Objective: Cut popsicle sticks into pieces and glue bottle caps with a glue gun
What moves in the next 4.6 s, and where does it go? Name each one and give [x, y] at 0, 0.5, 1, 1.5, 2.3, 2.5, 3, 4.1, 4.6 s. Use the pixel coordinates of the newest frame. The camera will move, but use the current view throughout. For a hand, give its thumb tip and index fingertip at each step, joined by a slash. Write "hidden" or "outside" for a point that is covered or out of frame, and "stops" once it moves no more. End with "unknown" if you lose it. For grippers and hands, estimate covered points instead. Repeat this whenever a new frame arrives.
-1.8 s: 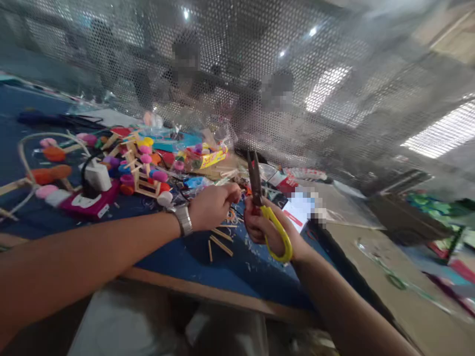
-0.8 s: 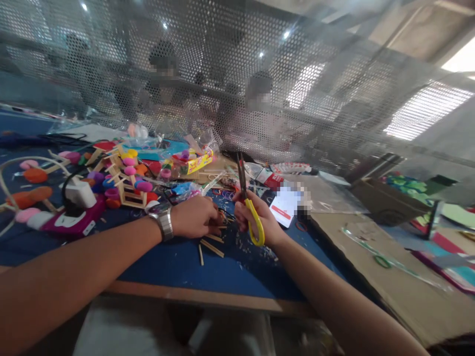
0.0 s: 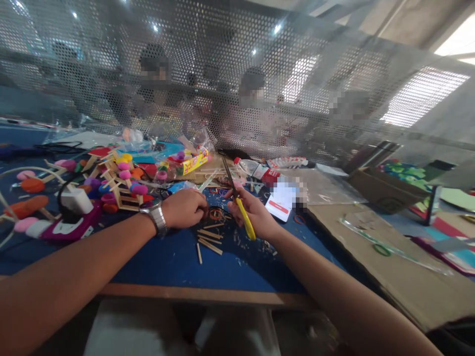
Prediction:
scissors with yellow and red handles: [237, 200] [241, 196] [237, 200] [243, 196] [235, 195] [241, 193] [236, 189] [241, 232] [241, 232]
left hand: [199, 212]/[203, 220] [199, 210]/[202, 211] [206, 189]/[204, 187] [221, 233]/[222, 234] [219, 235]/[225, 234] [219, 235]/[226, 233] [205, 197]/[207, 197] [199, 205]/[195, 198] [197, 204]/[192, 199]
right hand: [223, 204]/[226, 200] [226, 200]/[230, 196] [222, 205]/[231, 197] [226, 198]/[231, 193] [226, 201]/[229, 193] [231, 197]/[234, 188] [226, 194]/[228, 187] [241, 202]/[234, 203] [240, 194]/[240, 204]

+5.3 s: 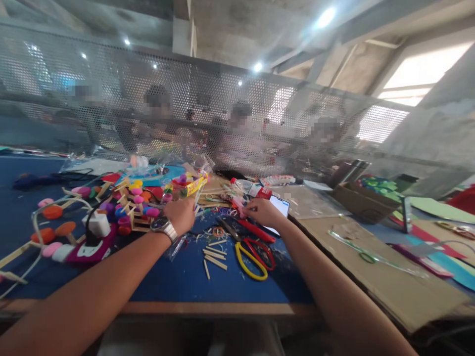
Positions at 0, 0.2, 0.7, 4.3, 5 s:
scissors with yellow and red handles: [245, 247] [245, 247] [245, 247] [211, 190] [211, 190]
left hand: [193, 210]/[192, 211] [197, 214]/[192, 213] [197, 218]/[191, 219] [200, 222]/[196, 215] [201, 223]/[196, 216]
right hand: [243, 210]/[241, 217] [243, 209]/[241, 216] [239, 224]/[241, 226] [203, 190]/[203, 186] [201, 190]/[200, 185]

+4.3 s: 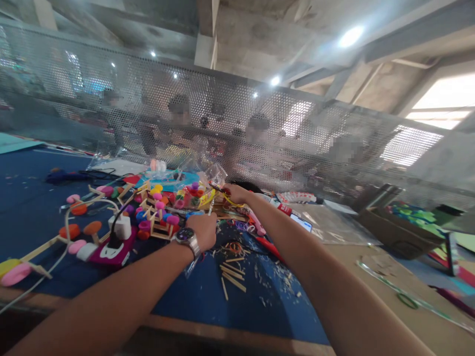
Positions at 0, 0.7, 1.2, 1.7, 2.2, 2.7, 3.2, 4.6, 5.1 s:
scissors with yellow and red handles: [226, 199] [226, 199] [226, 196] [243, 202] [276, 215] [271, 252] [265, 249] [268, 244] [264, 244]
left hand: [216, 231]/[211, 223] [217, 232]/[212, 224] [218, 231]/[213, 224] [243, 226]/[233, 220] [239, 220]/[240, 229] [240, 221]/[240, 223] [241, 221]/[241, 220] [231, 209]/[228, 223] [235, 220]/[233, 230]

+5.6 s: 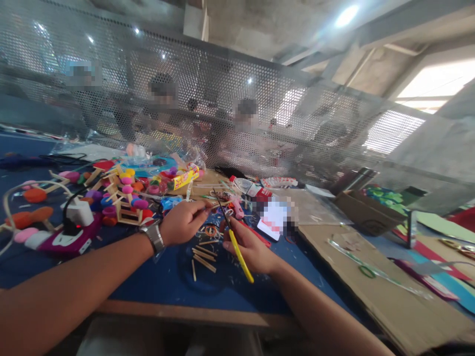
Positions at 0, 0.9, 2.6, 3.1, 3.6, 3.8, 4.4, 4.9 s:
left hand: [210, 210]/[213, 214] [217, 213]/[224, 214] [214, 212]/[220, 210] stops
right hand: [219, 245]/[221, 234] [218, 245]/[228, 241] [220, 245]/[221, 231] [234, 251]/[218, 224] [234, 249]/[219, 224] [234, 250]/[218, 224] [232, 251]/[219, 219] [231, 250]/[219, 220]

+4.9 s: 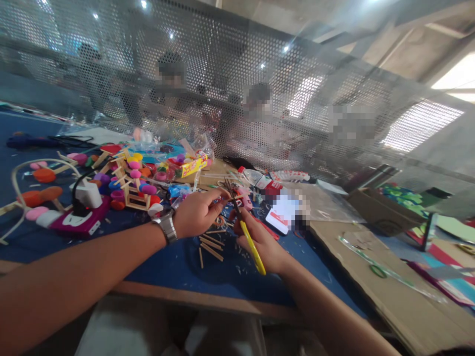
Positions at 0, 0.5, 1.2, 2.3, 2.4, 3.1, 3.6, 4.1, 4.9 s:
scissors with yellow and red handles: [243, 224] [243, 226] [241, 226] [243, 226] [243, 226] [265, 208] [261, 209] [256, 212] [246, 255]
long popsicle stick: [231, 199] [231, 201] [230, 200] [231, 200] [231, 200] [221, 226] [224, 221] [220, 191] [211, 248]
left hand: [225, 202]/[230, 200] [225, 201]/[230, 201] [225, 201]/[229, 201] [224, 201]/[231, 201] [224, 200]/[231, 200] [212, 239]/[211, 240] [214, 236]/[211, 238] [208, 191]/[208, 197] [227, 225]/[218, 222]
right hand: [237, 240]/[225, 210] [236, 241]/[225, 210] [237, 241]/[224, 210] [237, 240]/[224, 215] [238, 239]/[225, 216] [248, 220]/[250, 203] [245, 222]/[245, 204] [246, 228]/[240, 208] [243, 259]/[221, 249]

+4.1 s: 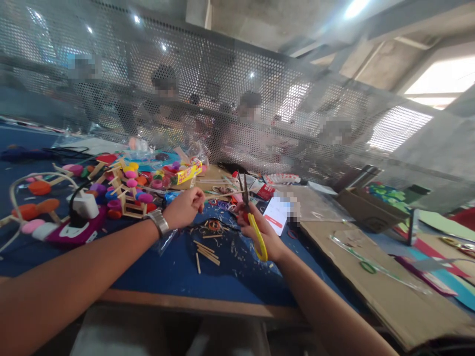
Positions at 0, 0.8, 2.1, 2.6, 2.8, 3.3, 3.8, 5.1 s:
scissors with yellow and red handles: [250, 216] [242, 258] [241, 258] [241, 258] [241, 258] [242, 259] [242, 259] [243, 221]
long popsicle stick: [215, 197] [208, 253] [210, 249] [210, 250] [210, 250] [210, 250] [210, 250] [222, 199]
left hand: [204, 197]/[204, 203] [223, 229]/[214, 227] [220, 242]/[218, 237] [220, 242]/[220, 237] [220, 243]/[220, 238] [222, 244]/[221, 238] [222, 244]/[221, 238] [216, 200]/[218, 196]
right hand: [241, 232]/[235, 213] [240, 263]/[218, 254] [241, 264]/[215, 251] [241, 264]/[214, 250] [239, 265]/[213, 249] [240, 265]/[214, 247] [241, 265]/[214, 250] [239, 234]/[230, 215]

